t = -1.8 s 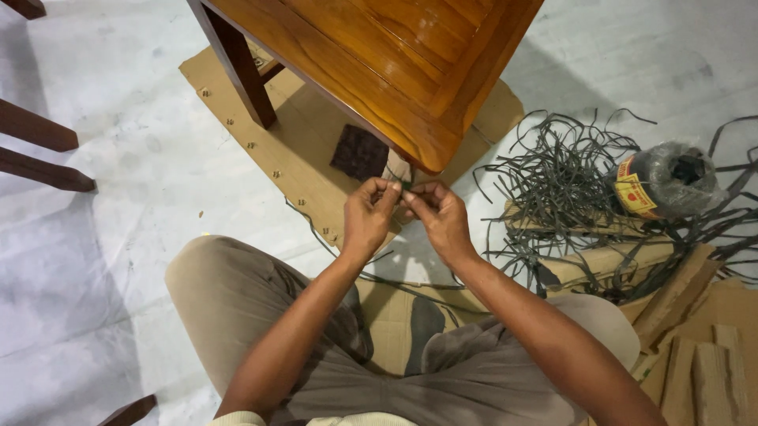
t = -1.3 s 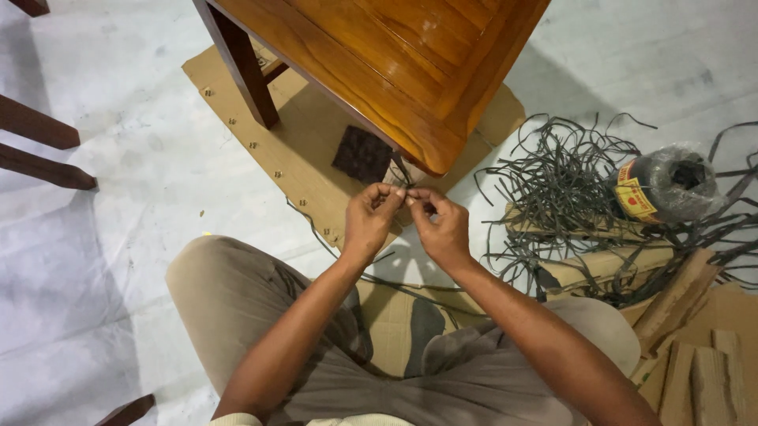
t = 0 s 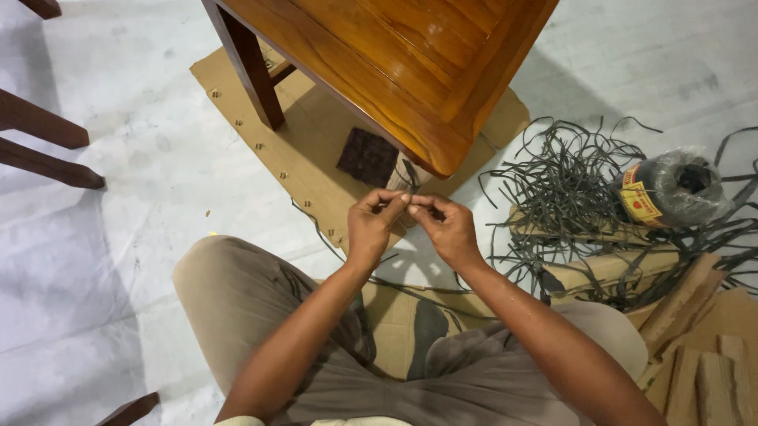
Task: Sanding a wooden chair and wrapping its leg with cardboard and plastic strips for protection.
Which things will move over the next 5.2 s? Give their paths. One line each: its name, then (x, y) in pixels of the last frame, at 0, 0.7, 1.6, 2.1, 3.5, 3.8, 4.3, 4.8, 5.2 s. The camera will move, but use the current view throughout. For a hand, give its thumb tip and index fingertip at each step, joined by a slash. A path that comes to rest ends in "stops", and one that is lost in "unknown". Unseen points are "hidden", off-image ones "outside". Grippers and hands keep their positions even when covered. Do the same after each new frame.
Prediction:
short black plastic strip: hidden hidden hidden hidden hidden (535, 204) (482, 226) (475, 231) (473, 215)
left hand: (403, 197)/(405, 196) (390, 180)/(392, 184) (413, 199)/(411, 191) (445, 235)/(445, 227) (455, 263)/(457, 256) (467, 252)/(467, 246) (481, 228)/(479, 230) (471, 201)/(475, 202) (465, 204)/(469, 206)
right hand: (412, 209)/(409, 202) (435, 206)/(438, 203) (421, 218)/(423, 213) (454, 235)/(459, 232) (528, 224)/(533, 216) (539, 212)/(540, 206) (473, 237)/(471, 236) (475, 254)/(473, 257) (475, 240)/(479, 224)

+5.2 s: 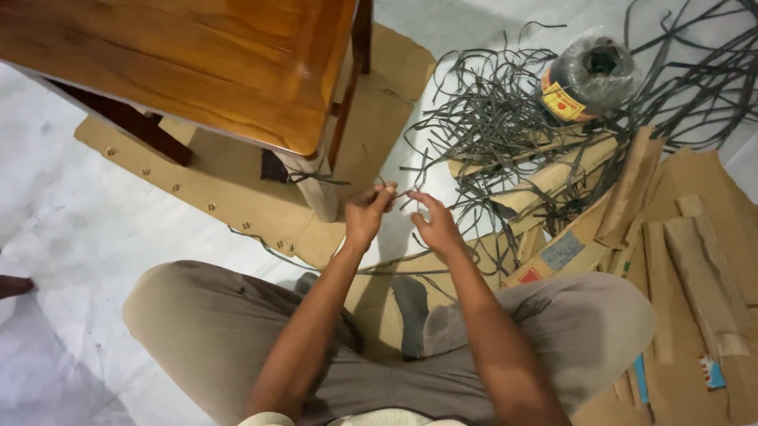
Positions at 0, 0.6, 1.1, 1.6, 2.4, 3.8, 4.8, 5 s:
short black plastic strip: (400, 195) (365, 215) (354, 210) (339, 177) (335, 182) (318, 234) (314, 224) (312, 224)
left hand: (387, 189)/(393, 188) (351, 206)/(358, 207) (321, 213)/(326, 215) (283, 196)/(284, 192) (279, 189)/(278, 181) (313, 222)/(318, 224) (316, 234)/(316, 225) (311, 236)/(310, 225)
right hand: (412, 217)/(411, 201) (376, 218)/(372, 213) (386, 206)/(382, 211) (391, 164)/(385, 163) (345, 168)/(342, 168) (319, 233)/(318, 230) (312, 217)/(320, 215) (316, 217)/(322, 213)

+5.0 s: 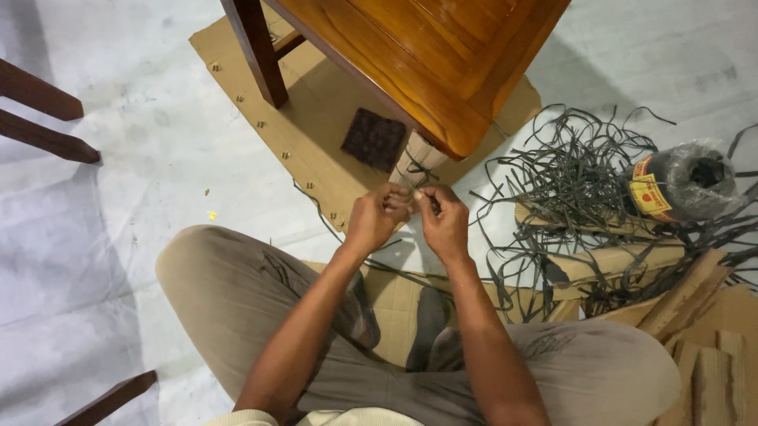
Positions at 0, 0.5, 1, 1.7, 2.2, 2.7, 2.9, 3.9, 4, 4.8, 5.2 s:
short black plastic strip: (411, 198) (408, 192) (406, 189) (413, 188) (410, 184) (409, 190) (407, 192) (413, 193) (414, 193) (414, 182) (406, 184)
left hand: (406, 208)/(408, 198) (406, 198)/(401, 197) (394, 183)/(402, 188) (406, 191)/(407, 192) (406, 193)/(407, 189) (402, 194)/(404, 184) (402, 200)/(401, 190) (404, 203)/(400, 198) (404, 201)/(400, 196) (391, 185)/(384, 185) (391, 188)/(386, 185)
right hand: (420, 193)/(423, 191) (417, 202)/(416, 193) (416, 197)/(416, 191) (418, 192)/(421, 188) (420, 192)/(420, 187) (416, 198)/(415, 190) (417, 200)/(415, 193) (422, 200)/(421, 192) (423, 199)/(424, 193) (438, 184)/(442, 182) (435, 193)/(436, 191)

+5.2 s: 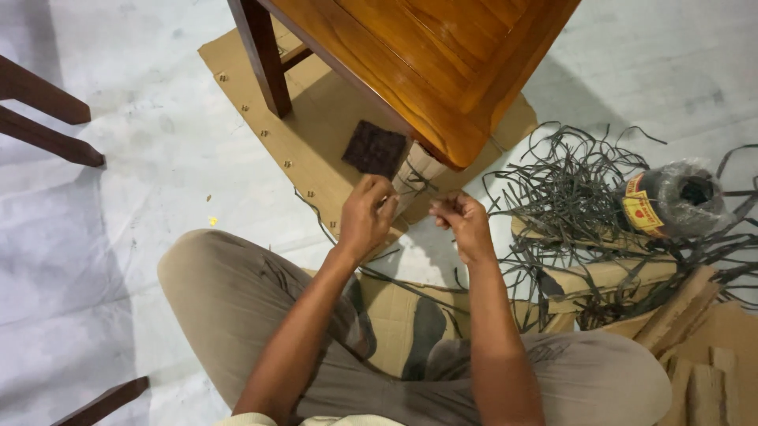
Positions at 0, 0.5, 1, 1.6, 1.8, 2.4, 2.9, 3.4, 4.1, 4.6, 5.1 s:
left hand: (395, 198)/(391, 195) (410, 212)/(407, 209) (408, 201)/(409, 198) (408, 192)/(408, 194) (406, 192)/(406, 193) (410, 193)/(408, 194) (407, 194)/(405, 194) (407, 197)/(408, 192) (407, 191)/(404, 190) (401, 182)/(402, 187) (423, 199)/(420, 194)
right hand: (438, 204)/(439, 203) (420, 208)/(415, 198) (420, 204)/(419, 195) (421, 205)/(420, 195) (419, 203)/(419, 199) (419, 200)/(420, 196) (415, 204)/(417, 197) (417, 203)/(416, 197) (416, 203)/(416, 199) (424, 208)/(427, 205) (424, 211)/(425, 207)

